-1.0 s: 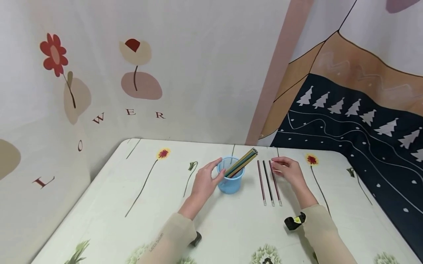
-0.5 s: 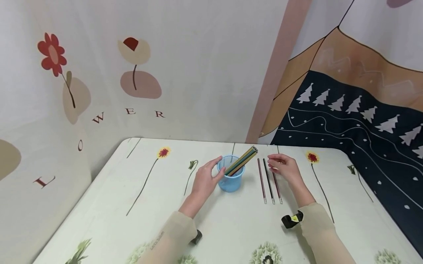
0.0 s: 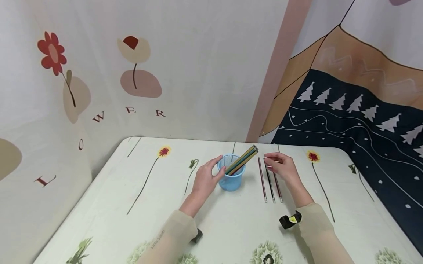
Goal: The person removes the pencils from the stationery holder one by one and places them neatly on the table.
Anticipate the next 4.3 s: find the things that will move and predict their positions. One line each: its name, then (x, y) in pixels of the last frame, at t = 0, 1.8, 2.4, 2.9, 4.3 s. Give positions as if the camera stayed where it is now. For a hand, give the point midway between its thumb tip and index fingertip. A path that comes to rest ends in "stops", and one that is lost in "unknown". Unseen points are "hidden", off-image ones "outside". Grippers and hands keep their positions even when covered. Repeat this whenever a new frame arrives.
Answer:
red striped pencil: hidden (242, 164) (249, 160) (255, 155) (269, 150)
right hand: (261, 157) (244, 156) (253, 151) (260, 146) (277, 136)

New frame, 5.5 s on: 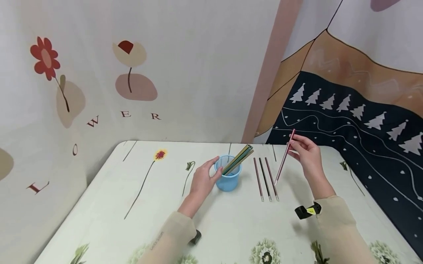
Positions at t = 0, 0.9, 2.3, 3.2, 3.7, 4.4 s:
red striped pencil: (285, 156) (284, 167) (280, 175) (279, 178) stops
right hand: (285, 137) (280, 146) (273, 157) (271, 163) stops

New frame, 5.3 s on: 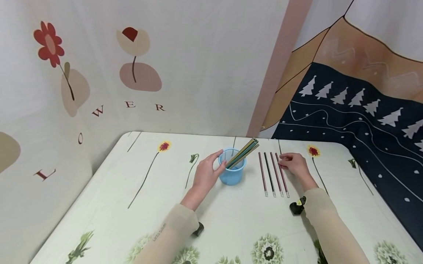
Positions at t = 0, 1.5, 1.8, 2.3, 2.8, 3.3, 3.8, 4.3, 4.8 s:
yellow pencil: hidden hidden (244, 156) (243, 157) (247, 154) (255, 150) (260, 147) (266, 143) (272, 141)
right hand: (275, 159) (266, 152) (257, 152) (245, 152) (251, 145) (260, 140) (267, 134) (274, 131) (280, 126)

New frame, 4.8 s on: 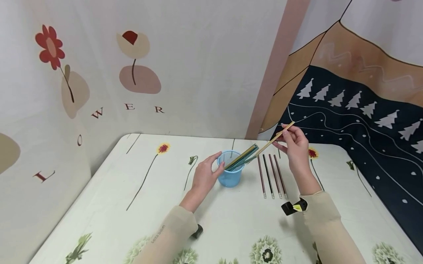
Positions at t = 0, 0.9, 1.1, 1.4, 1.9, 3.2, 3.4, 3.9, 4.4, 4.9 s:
yellow pencil: (270, 142) (280, 142) (281, 143) (284, 144) (288, 146) (293, 166) (293, 169) (291, 172) (288, 174) (287, 175)
right hand: (277, 128) (287, 123) (288, 123) (291, 125) (294, 127) (293, 143) (291, 147) (284, 152) (281, 157) (278, 160)

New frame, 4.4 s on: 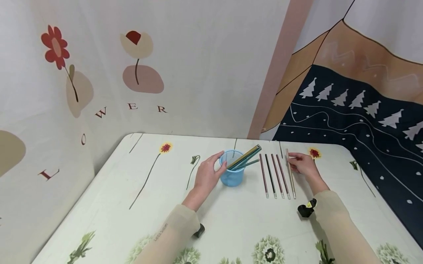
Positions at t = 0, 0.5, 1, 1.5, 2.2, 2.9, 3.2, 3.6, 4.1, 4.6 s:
right hand: (284, 157) (281, 159) (280, 160) (279, 160) (280, 160) (282, 157) (282, 156) (279, 155) (269, 156) (259, 158)

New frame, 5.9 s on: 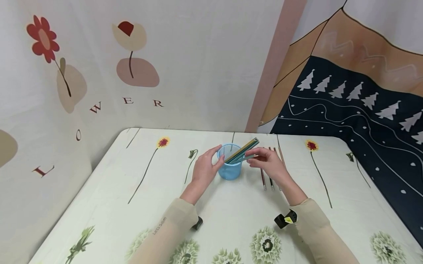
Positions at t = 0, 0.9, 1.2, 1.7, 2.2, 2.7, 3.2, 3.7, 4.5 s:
teal pencil: (243, 159) (243, 158) (243, 157) (245, 151) (249, 148) (256, 144) (262, 141) (267, 141) (278, 143)
right hand: (242, 157) (240, 158) (241, 156) (246, 148) (251, 142) (261, 137) (267, 134) (272, 132) (283, 133)

